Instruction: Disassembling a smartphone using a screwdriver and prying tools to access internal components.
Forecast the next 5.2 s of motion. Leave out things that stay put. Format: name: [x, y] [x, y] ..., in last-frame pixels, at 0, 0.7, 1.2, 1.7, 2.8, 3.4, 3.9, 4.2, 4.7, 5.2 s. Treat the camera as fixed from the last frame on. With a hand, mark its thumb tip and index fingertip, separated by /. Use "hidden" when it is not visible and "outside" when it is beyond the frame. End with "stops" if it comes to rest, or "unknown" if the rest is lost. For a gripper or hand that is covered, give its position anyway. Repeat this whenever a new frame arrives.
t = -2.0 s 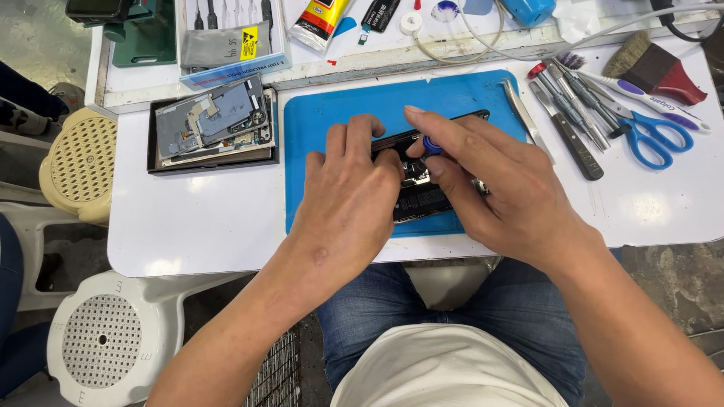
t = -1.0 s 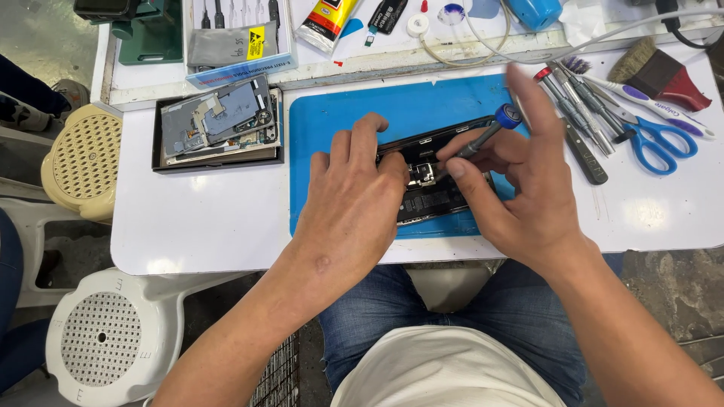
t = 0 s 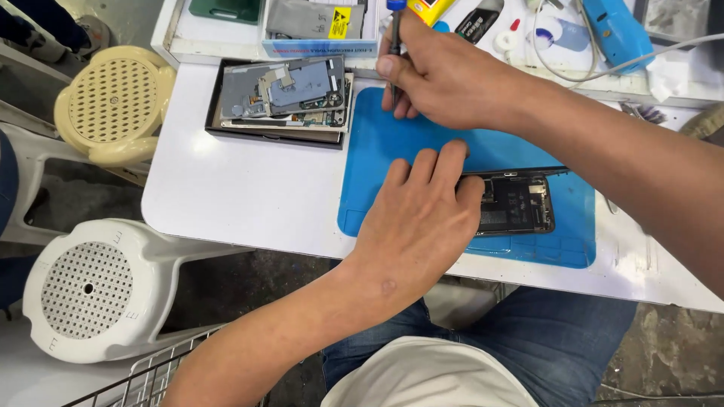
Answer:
opened black smartphone: [500, 203] [497, 208] [491, 200] stops
blue-capped precision screwdriver: [395, 51] [439, 22] [514, 215] [501, 204] [516, 218] [535, 217] [517, 212] [514, 210] [530, 220] [508, 224]
left hand: [444, 189]/[452, 203] [444, 199]/[455, 203] [448, 192]/[460, 191] [476, 238]/[484, 177] [466, 208]/[472, 181] [473, 212]/[473, 200] [470, 214]/[470, 197] [473, 215]/[472, 197] [472, 214]/[468, 198] [466, 212]/[472, 192]
right hand: [382, 70]/[382, 65] [428, 28]/[417, 51] [518, 213]/[492, 191] [500, 206]/[490, 190] [511, 218]/[492, 185] [520, 216]/[495, 191] [510, 217]/[489, 194] [506, 214]/[489, 193] [513, 223]/[493, 199] [508, 212]/[498, 197]

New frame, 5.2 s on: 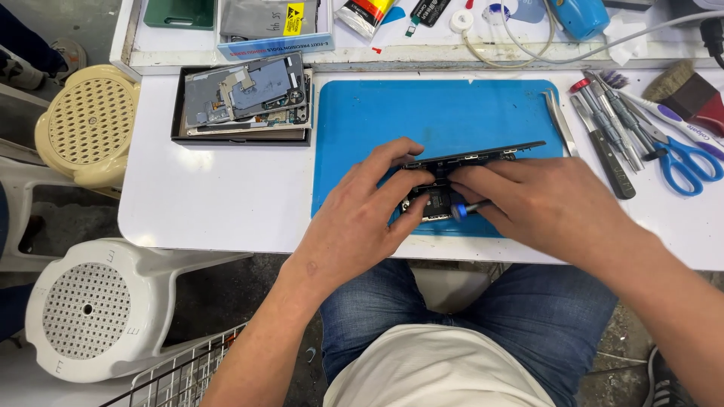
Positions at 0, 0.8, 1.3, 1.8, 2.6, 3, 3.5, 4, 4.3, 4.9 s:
opened black smartphone: [450, 184] [453, 178] [451, 177] [463, 181] [459, 192] [468, 186] [489, 189] [485, 181] [471, 176] [465, 163]
blue-capped precision screwdriver: [475, 207] [452, 222] [452, 215] [471, 218] [382, 72] [605, 151] [610, 126] [596, 136] stops
left hand: [426, 199]/[430, 179] [429, 200]/[426, 177] [432, 192]/[419, 187] [451, 210]/[445, 167] [451, 222]/[442, 187] [448, 210]/[446, 177] [459, 175]/[492, 104] [465, 154]/[424, 164] [463, 146]/[425, 155] [456, 142]/[425, 152]
right hand: [475, 195]/[462, 181] [476, 192]/[467, 190] [464, 192]/[478, 194] [486, 201]/[504, 199] [375, 89]/[396, 86] [623, 162]/[559, 154] [602, 137]/[622, 130] [604, 140]/[606, 141] [479, 205]/[471, 199] [447, 192]/[439, 189]

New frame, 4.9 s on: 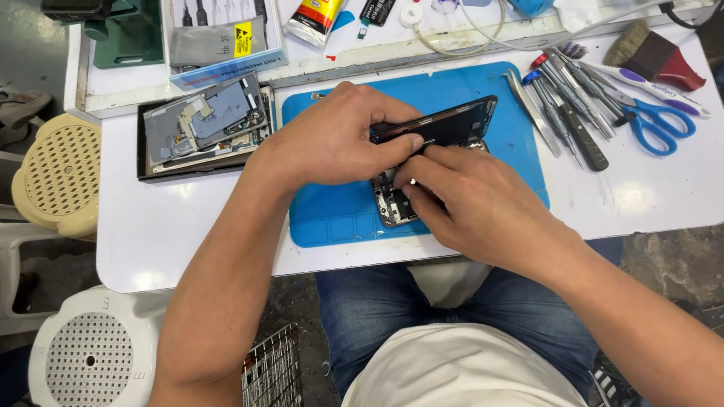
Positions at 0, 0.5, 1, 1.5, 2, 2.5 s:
opened black smartphone: [424, 158] [423, 163] [416, 160] [417, 158] [419, 157] [434, 174]
left hand: [412, 139]/[382, 154] [411, 140]/[379, 155] [414, 135]/[389, 156] [413, 133]/[384, 150] [412, 131]/[381, 148] [415, 136]/[407, 155]
right hand: [413, 190]/[404, 187] [410, 192]/[405, 190] [412, 191]/[409, 191] [415, 186]/[413, 192] [409, 187]/[401, 182] [590, 142]/[591, 126]

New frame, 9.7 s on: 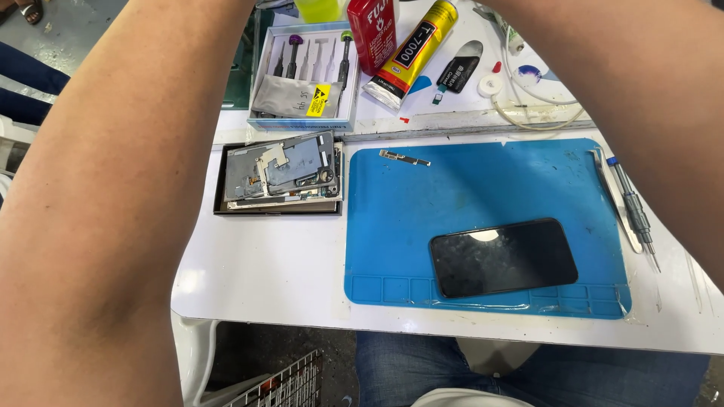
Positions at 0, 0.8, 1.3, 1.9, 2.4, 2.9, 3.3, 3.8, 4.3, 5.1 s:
opened black smartphone: [502, 258] [493, 241] [492, 236] [505, 229] [519, 230] [525, 230] [528, 230] [523, 230] stops
black-handled pry knife: hidden [559, 177] [602, 325] [517, 291] [504, 288] [501, 294] [498, 292] [493, 297] [493, 297] [494, 290]

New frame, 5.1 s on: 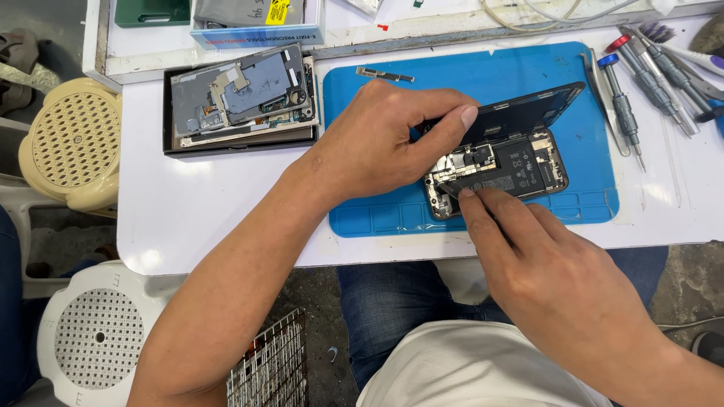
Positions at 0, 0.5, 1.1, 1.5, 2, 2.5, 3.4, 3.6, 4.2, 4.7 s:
opened black smartphone: [496, 164] [509, 165] [504, 164] [499, 161] [494, 156] [494, 159] [512, 176] [521, 171] [511, 181] [509, 179]
black-handled pry knife: [486, 213] [707, 203] [681, 141] [674, 147] [663, 149] [673, 165] stops
left hand: [470, 114]/[475, 130] [480, 114]/[476, 126] [485, 120]/[449, 133] [480, 118]/[450, 140] [478, 121]/[483, 124] [470, 140]/[460, 127] [465, 153]/[475, 154] [478, 156]/[488, 148] [473, 160]/[492, 149] [478, 159]/[502, 144]
right hand: [503, 245]/[468, 198] [676, 195]/[655, 168] [657, 162]/[651, 180] [709, 145]/[710, 134] [668, 176]/[682, 154] [680, 166]/[708, 135] [612, 153]/[637, 143] [541, 218]/[549, 198] [523, 218]/[533, 199] [519, 219]/[534, 207]

